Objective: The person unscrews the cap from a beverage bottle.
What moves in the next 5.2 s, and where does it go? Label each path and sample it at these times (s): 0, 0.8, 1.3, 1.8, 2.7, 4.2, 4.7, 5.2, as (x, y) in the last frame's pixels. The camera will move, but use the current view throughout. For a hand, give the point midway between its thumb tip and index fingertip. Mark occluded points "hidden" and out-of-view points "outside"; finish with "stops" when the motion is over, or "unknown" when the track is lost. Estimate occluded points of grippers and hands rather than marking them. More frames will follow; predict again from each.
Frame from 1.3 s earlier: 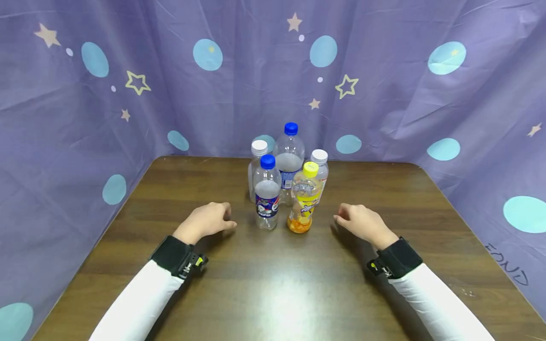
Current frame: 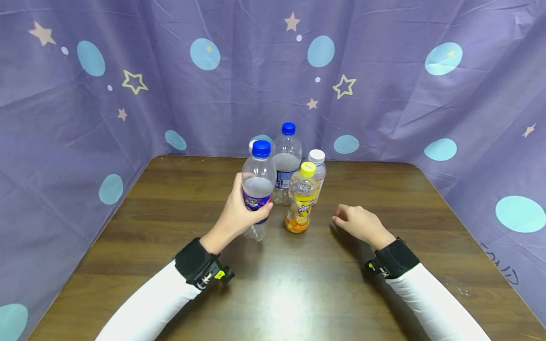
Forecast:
clear Pepsi bottle with blue label: (258, 194) (276, 240) (280, 238) (283, 242) (284, 240) (281, 236) (280, 248) (277, 241)
blue bottle cap: (261, 148) (310, 210) (318, 209) (322, 212) (326, 212) (323, 207) (324, 226) (316, 218)
left hand: (268, 193) (287, 246) (290, 244) (292, 249) (293, 246) (289, 243) (290, 257) (285, 248)
right hand: (342, 220) (346, 220) (323, 208) (324, 214) (329, 212) (321, 206) (320, 224) (319, 215)

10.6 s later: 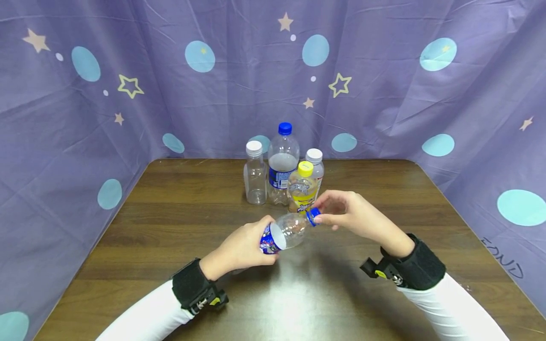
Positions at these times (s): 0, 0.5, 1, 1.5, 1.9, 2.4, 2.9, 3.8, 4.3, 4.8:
blue bottle cap: (314, 216) (315, 216) (316, 216) (314, 215) (314, 215) (313, 217) (315, 217) (347, 180) (345, 211) (346, 215)
right hand: (320, 217) (319, 213) (321, 215) (318, 215) (320, 214) (319, 218) (320, 215) (350, 182) (348, 213) (349, 216)

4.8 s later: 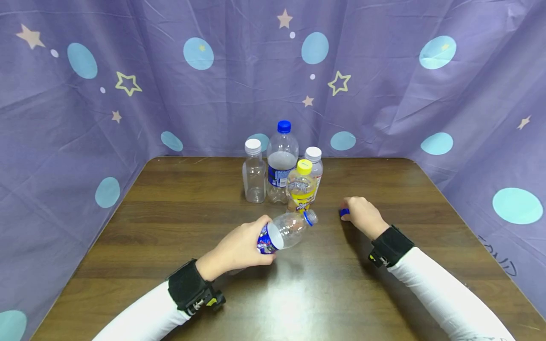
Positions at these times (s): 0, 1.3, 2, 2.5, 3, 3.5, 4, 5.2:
clear Pepsi bottle with blue label: (270, 238) (215, 174) (180, 162) (180, 166) stops
left hand: (279, 246) (229, 173) (188, 157) (187, 162) (189, 135) (250, 206) (246, 236) (253, 235)
right hand: (348, 214) (341, 227) (344, 225) (344, 223) (341, 222) (343, 223) (341, 212) (344, 225)

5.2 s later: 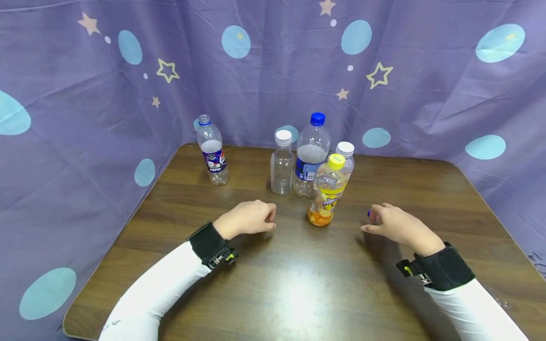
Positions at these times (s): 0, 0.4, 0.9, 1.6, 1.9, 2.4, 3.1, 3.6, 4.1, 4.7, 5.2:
clear bottle with yellow-orange label: (327, 192) (327, 192) (327, 192) (322, 197) (307, 213) (306, 222) (309, 221) (308, 223) (306, 238) (310, 215) (312, 218)
yellow bottle cap: (336, 161) (336, 161) (336, 161) (341, 161) (330, 177) (336, 194) (341, 192) (342, 195) (347, 216) (347, 188) (349, 191)
left hand: (277, 225) (305, 216) (331, 203) (321, 207) (314, 220) (311, 231) (311, 232) (311, 232) (313, 247) (310, 224) (313, 228)
right hand: (371, 226) (380, 230) (381, 233) (371, 226) (368, 226) (368, 225) (344, 190) (341, 198) (349, 215) (349, 192) (350, 195)

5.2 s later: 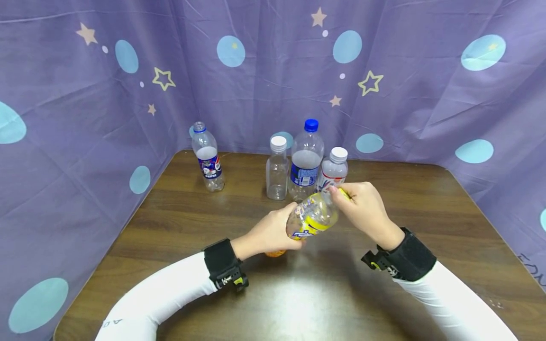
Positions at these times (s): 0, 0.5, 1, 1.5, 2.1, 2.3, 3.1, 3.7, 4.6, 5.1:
clear bottle with yellow-orange label: (307, 222) (305, 234) (305, 220) (302, 222) (305, 224) (305, 222) (303, 228) (305, 221) (304, 230) (303, 222)
yellow bottle cap: (343, 194) (342, 208) (338, 191) (335, 198) (343, 198) (340, 198) (340, 204) (340, 203) (341, 202) (337, 197)
left hand: (308, 232) (312, 243) (308, 230) (304, 231) (308, 234) (306, 232) (307, 238) (304, 231) (311, 241) (306, 232)

